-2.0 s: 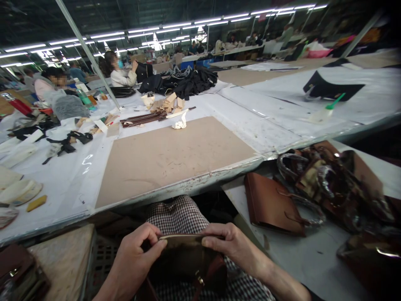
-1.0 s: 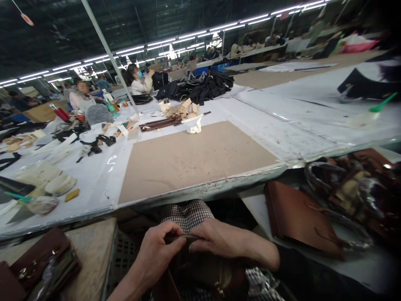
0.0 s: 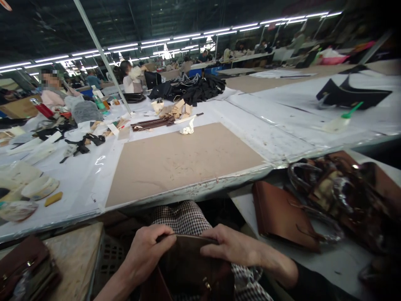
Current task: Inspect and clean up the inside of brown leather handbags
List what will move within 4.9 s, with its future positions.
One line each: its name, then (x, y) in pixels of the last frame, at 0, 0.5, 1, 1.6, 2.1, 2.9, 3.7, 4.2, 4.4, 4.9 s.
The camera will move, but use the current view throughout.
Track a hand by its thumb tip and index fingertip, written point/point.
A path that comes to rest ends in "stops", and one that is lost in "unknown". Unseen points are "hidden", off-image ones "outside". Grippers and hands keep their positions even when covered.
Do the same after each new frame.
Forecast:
brown leather handbag with olive panels: (194, 269) (203, 279) (196, 280) (184, 275) (182, 279) (184, 282) (193, 290) (185, 294) (180, 297) (183, 300)
left hand: (173, 236)/(175, 242) (186, 244)/(185, 251) (185, 258)/(182, 232) (162, 251)/(165, 257) (161, 257)/(164, 260) (153, 254)/(158, 263) (165, 266)/(170, 247) (151, 288)/(170, 255) (150, 289)/(165, 260) outside
right hand: (203, 254)/(204, 257) (216, 253)/(228, 269) (189, 259)/(178, 246) (175, 257)/(171, 250) (169, 254)/(172, 259) (173, 250)/(180, 257) (169, 243)/(168, 242) (172, 243)/(157, 244) (162, 248)/(154, 251) (159, 251)/(150, 258)

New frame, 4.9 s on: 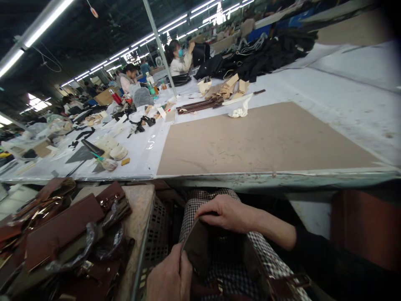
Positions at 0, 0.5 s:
brown leather handbag with olive panels: (222, 266) (221, 274)
left hand: (181, 253)/(188, 251) (182, 267)/(189, 254)
right hand: (203, 219)/(194, 221) (206, 221)/(201, 226)

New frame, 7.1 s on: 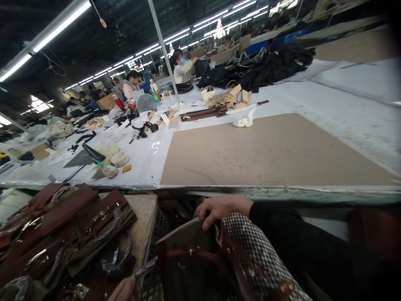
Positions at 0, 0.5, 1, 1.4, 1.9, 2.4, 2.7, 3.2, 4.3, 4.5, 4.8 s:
brown leather handbag with olive panels and wrapped handles: (197, 263) (210, 265) (224, 273) (220, 276) (225, 278) (220, 283) (224, 291) (218, 282) (263, 285) (258, 281) (257, 281)
right hand: (206, 234)/(209, 228) (224, 237)/(229, 234) (228, 231)/(234, 234) (224, 229)/(229, 233) (224, 237)/(231, 240) (224, 236)/(229, 239) (224, 242)/(229, 227) (231, 283)/(224, 226) (306, 282)/(297, 269) (296, 278)/(283, 264) (294, 272)/(283, 269)

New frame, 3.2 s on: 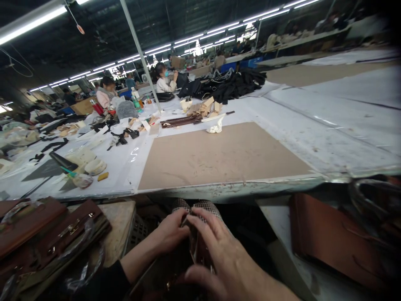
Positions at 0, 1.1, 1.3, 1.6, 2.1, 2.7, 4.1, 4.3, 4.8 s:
brown leather handbag with olive panels and wrapped handles: (182, 268) (216, 261) (212, 259) (212, 259) (211, 260) (217, 256) (220, 265) (219, 266) (205, 257)
left hand: (191, 230)/(193, 223) (195, 249)/(197, 245) (194, 243)/(192, 247) (194, 243)/(190, 248) (197, 242)/(189, 247) (200, 237)/(199, 238) (222, 243)/(207, 246) (222, 244)/(207, 246) (190, 234)/(191, 235)
right hand: (190, 264)/(187, 217) (244, 251)/(240, 243) (239, 249)/(231, 241) (237, 245)/(231, 245) (239, 246)/(240, 252) (238, 237)/(234, 241) (237, 245)/(230, 240) (235, 243)/(227, 240) (220, 237)/(229, 251)

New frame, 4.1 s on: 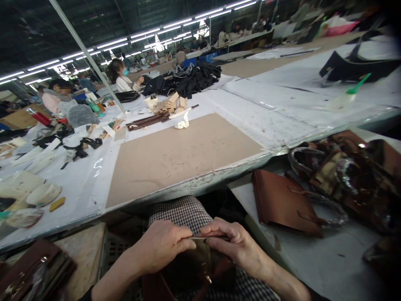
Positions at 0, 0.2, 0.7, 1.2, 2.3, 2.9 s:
brown leather handbag with olive panels and wrapped handles: (194, 269) (194, 270) (180, 265) (174, 269) (185, 272) (183, 275)
left hand: (195, 244)/(182, 252) (196, 244)/(182, 251) (161, 246)/(164, 246) (157, 249)/(159, 249) (165, 244)/(161, 242) (166, 252)/(168, 248)
right hand: (208, 241)/(202, 237) (206, 240)/(199, 238) (193, 238)/(203, 248) (191, 239)/(201, 249) (176, 245)/(177, 244) (177, 245)/(180, 252)

